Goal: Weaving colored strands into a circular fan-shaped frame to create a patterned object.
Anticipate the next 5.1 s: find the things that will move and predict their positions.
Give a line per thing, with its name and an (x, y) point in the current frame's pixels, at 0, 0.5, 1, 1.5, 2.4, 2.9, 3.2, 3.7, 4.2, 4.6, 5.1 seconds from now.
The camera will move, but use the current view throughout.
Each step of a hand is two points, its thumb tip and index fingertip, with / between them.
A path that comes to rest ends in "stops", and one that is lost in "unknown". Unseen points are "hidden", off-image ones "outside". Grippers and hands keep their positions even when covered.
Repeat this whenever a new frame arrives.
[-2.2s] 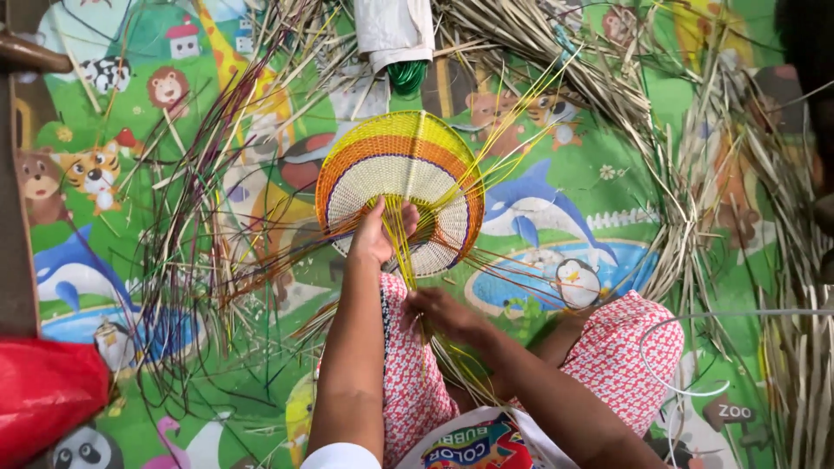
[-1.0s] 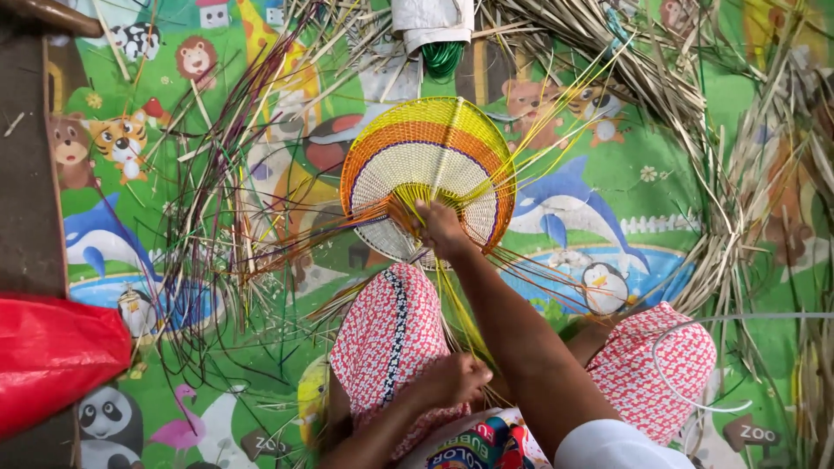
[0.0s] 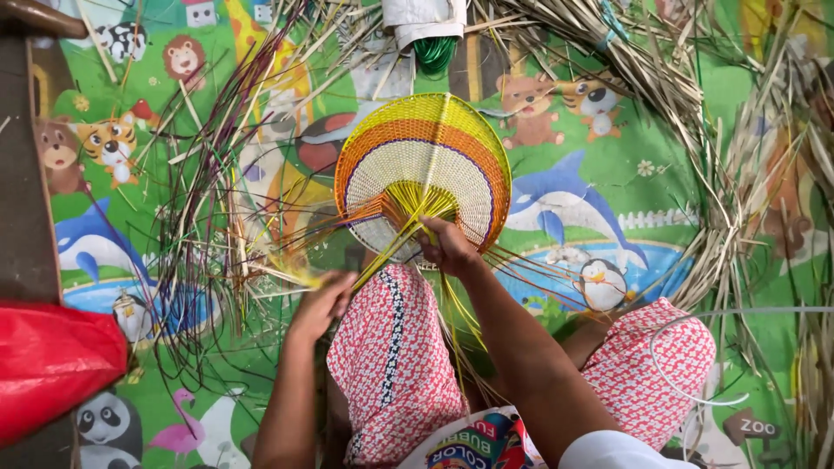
left hand: (353, 273)/(351, 279) (371, 249)/(347, 225) (438, 203)/(434, 226) (451, 195)/(437, 205) (421, 226)/(415, 241) (407, 240)/(402, 250) (403, 246)/(400, 253) (395, 209)/(381, 210) (402, 211)/(401, 221) (465, 337)/(455, 330) (434, 285)/(427, 291)
right hand: (424, 214)/(426, 234) (427, 219)/(427, 236) (436, 221)/(429, 231) (431, 225)/(425, 235) (424, 230)/(423, 234) (420, 225)/(420, 240) (421, 228)/(421, 234) (417, 233)/(421, 239) (418, 235)/(421, 241) (421, 230)/(416, 245) (427, 242)/(426, 240)

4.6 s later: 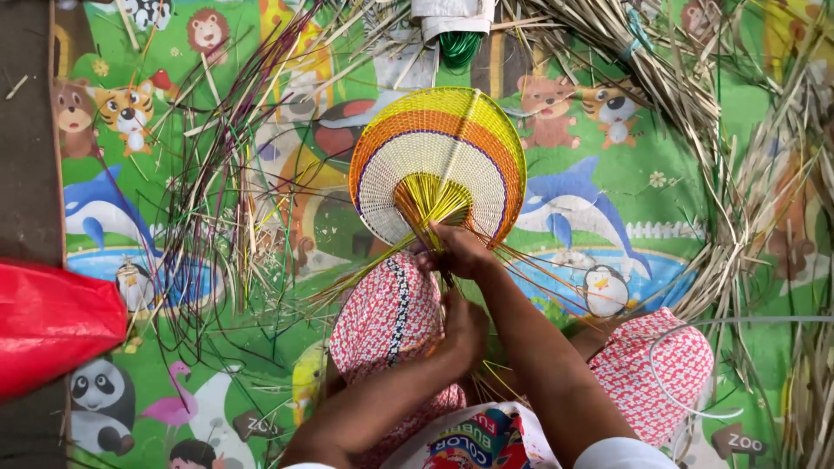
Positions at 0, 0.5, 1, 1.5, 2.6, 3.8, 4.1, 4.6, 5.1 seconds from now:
left hand: (464, 332)/(454, 325) (438, 277)/(430, 283) (420, 229)/(419, 235) (428, 222)/(419, 232) (438, 222)/(429, 233) (429, 224)/(418, 237) (434, 236)/(419, 247) (436, 241)/(421, 244) (426, 238)/(421, 239)
right hand: (428, 223)/(421, 237) (432, 235)/(431, 233) (433, 234)/(436, 241) (434, 233)/(433, 238) (411, 156)/(407, 165) (414, 258)/(420, 259) (375, 281)/(377, 287) (371, 313)/(375, 315) (412, 230)/(420, 215)

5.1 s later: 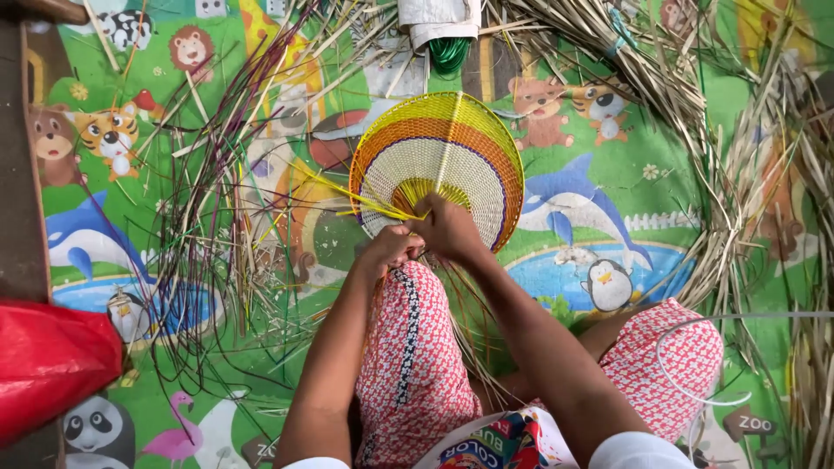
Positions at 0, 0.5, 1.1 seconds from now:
right hand: (408, 233)/(415, 219) (439, 268)/(430, 261) (508, 302)/(436, 243)

